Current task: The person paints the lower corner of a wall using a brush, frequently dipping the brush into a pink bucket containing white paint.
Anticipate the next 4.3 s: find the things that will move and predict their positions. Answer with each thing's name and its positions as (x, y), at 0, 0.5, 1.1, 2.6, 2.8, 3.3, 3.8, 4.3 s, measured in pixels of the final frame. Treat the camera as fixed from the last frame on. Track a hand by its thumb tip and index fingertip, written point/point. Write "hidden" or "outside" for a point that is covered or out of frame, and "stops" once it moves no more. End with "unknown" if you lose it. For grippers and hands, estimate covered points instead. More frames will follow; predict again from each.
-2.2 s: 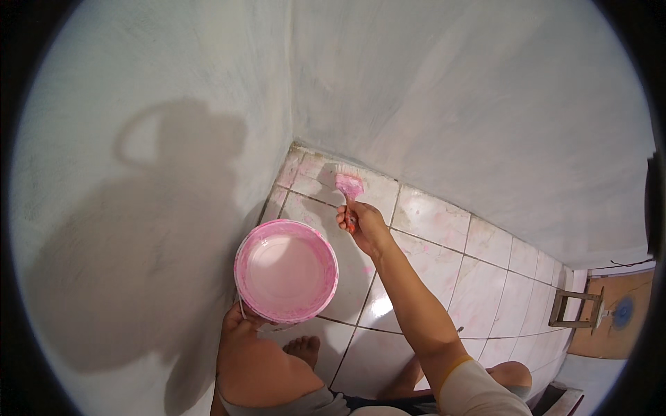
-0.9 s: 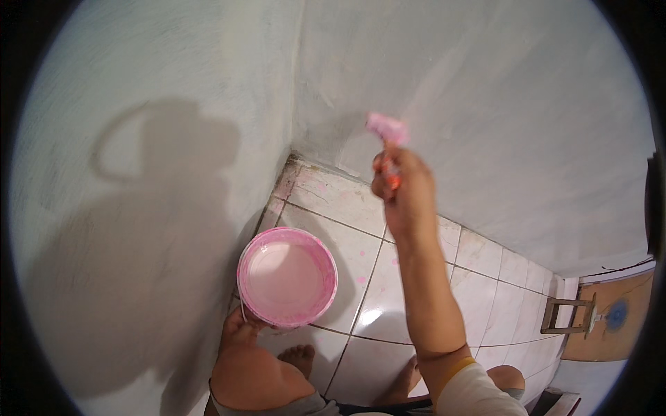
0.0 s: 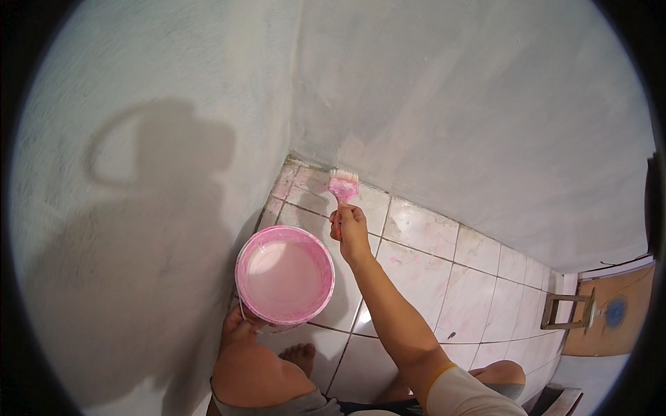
pink paintbrush with orange handle: (343, 191) (343, 188) (343, 186) (336, 178) (337, 148) (329, 172) (342, 120) (314, 177)
right hand: (343, 201)/(340, 207) (342, 193)/(339, 203) (342, 189)/(340, 197) (337, 182)/(339, 190) (343, 159)/(339, 170) (329, 175)/(328, 184) (356, 147)/(351, 146) (318, 179)/(319, 189)

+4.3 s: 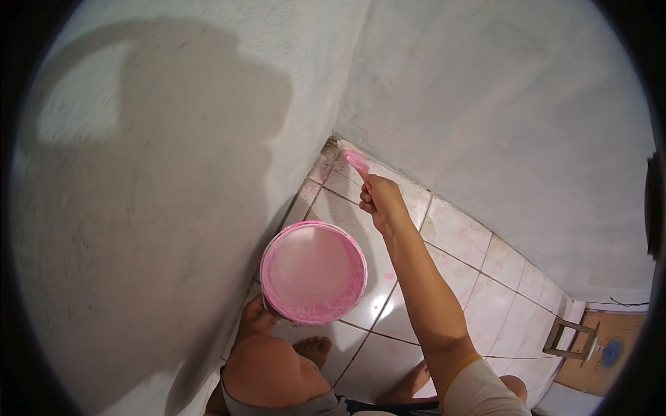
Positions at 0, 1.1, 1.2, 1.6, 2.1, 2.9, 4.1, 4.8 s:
pink paintbrush with orange handle: (359, 166) (348, 159) (343, 155) (350, 120) (358, 134) (363, 126) (348, 258) (363, 270)
pink paint bucket: (313, 272) (312, 272) (312, 273) (311, 272) (314, 274) (319, 282) (329, 277) (330, 273)
left hand: (278, 310)/(280, 291) (279, 309)/(281, 291) (278, 310)/(279, 296) (278, 310)/(279, 295) (279, 312)/(281, 299) (282, 314)/(283, 303) (303, 315)/(302, 314) (296, 313)/(292, 300)
right hand: (363, 170)/(362, 180) (348, 166)/(346, 175) (342, 161)/(341, 171) (349, 127)/(344, 136) (355, 138)/(356, 151) (349, 146)/(348, 154) (362, 259)/(368, 261) (408, 276)/(397, 281)

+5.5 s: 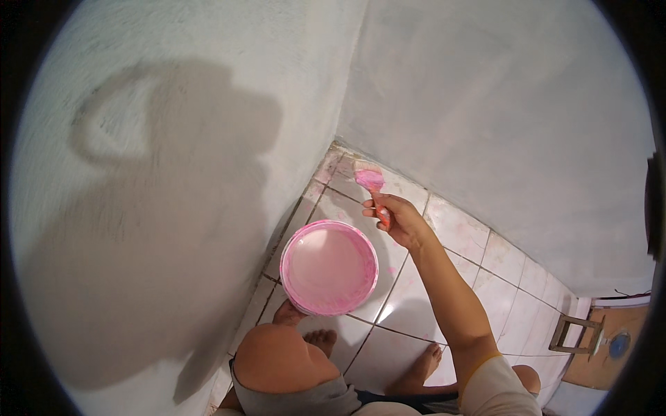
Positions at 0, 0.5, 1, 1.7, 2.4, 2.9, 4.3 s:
pink paintbrush with orange handle: (371, 183) (345, 160) (354, 154) (350, 149) (360, 159) (391, 106) (393, 22)
left hand: (311, 311)/(312, 305) (334, 340)/(335, 339) (334, 341)/(334, 339) (332, 339)/(333, 337) (331, 340)/(333, 338) (333, 338)/(333, 337) (331, 320)/(330, 319)
right hand: (379, 196)/(372, 200) (343, 166)/(337, 171) (358, 164)/(359, 176) (352, 159)/(349, 166) (362, 168)/(359, 175) (390, 115)/(385, 124) (382, 56)/(376, 66)

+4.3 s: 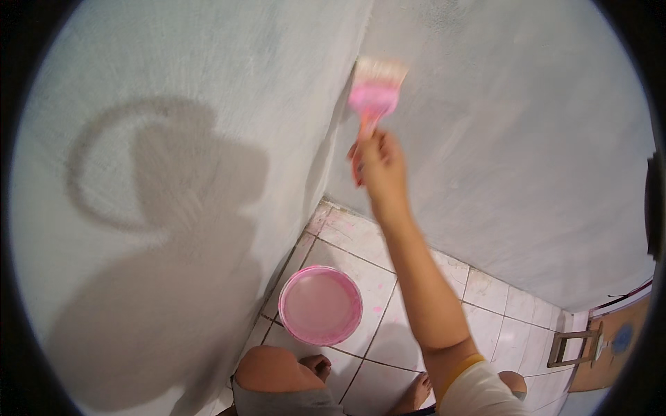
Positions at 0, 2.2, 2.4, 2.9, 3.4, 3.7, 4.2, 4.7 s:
pink paintbrush with orange handle: (373, 104) (378, 225) (336, 298) (316, 287) (339, 289) (349, 286) (355, 291) (358, 287)
pink paint bucket: (321, 305) (321, 305) (321, 305) (315, 299) (324, 297) (334, 292) stops
left hand: (325, 353)/(324, 353) (325, 364)/(327, 360) (316, 359)/(319, 354) (272, 326)/(276, 319) (285, 325)/(282, 318) (297, 318)/(297, 313) (292, 313)/(285, 306) (295, 318)/(293, 308)
right hand: (363, 133)/(359, 140) (417, 255)/(414, 247) (370, 311)/(365, 304) (323, 305)/(323, 301) (361, 295)/(360, 290) (379, 292)/(372, 297) (385, 301)/(373, 299) (386, 299)/(377, 303)

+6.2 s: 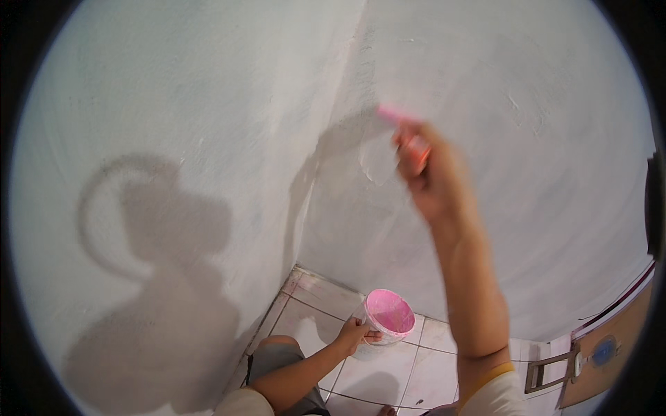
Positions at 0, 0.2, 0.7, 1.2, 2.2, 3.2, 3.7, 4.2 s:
pink paintbrush with orange handle: (404, 123) (420, 38) (362, 186) (398, 39) (393, 40) (432, 61) (382, 212) (443, 57)
pink paint bucket: (384, 317) (395, 290) (378, 300) (381, 291) (374, 285) (376, 285) (369, 276) (368, 277)
left hand: (370, 327)/(367, 323) (381, 301)/(378, 299) (365, 323)/(361, 320) (369, 318)/(364, 315) (362, 314)/(357, 310) (360, 316)/(356, 312) (349, 307)/(345, 303) (346, 305)/(341, 301)
right hand: (414, 124)/(402, 135) (417, 33)/(412, 44) (356, 192)/(355, 199) (398, 34)/(397, 46) (390, 36)/(388, 45) (432, 68)/(430, 78) (379, 219)/(375, 224) (443, 63)/(441, 72)

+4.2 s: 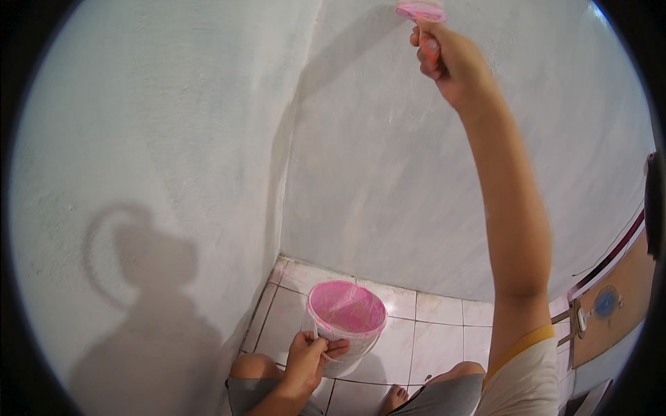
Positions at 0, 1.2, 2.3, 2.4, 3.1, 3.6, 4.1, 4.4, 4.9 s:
pink paintbrush with orange handle: (424, 18) (362, 298) (356, 292) (357, 291) (355, 291) (376, 275) (408, 231) (405, 200) (454, 87)
pink paint bucket: (343, 319) (343, 308) (334, 304) (334, 300) (330, 302) (331, 304) stops
left hand: (324, 341)/(319, 336) (313, 323)/(310, 318) (311, 329)/(310, 325) (315, 325)/(313, 322) (307, 327)/(306, 325) (311, 329)/(310, 327) stops
right hand: (423, 27)/(421, 39) (375, 302)/(376, 303) (386, 300)/(381, 295) (390, 299)/(385, 295) (387, 310)/(378, 294) (413, 299)/(400, 290) (427, 256)/(425, 249) (421, 206)/(422, 206) (450, 111)/(460, 105)

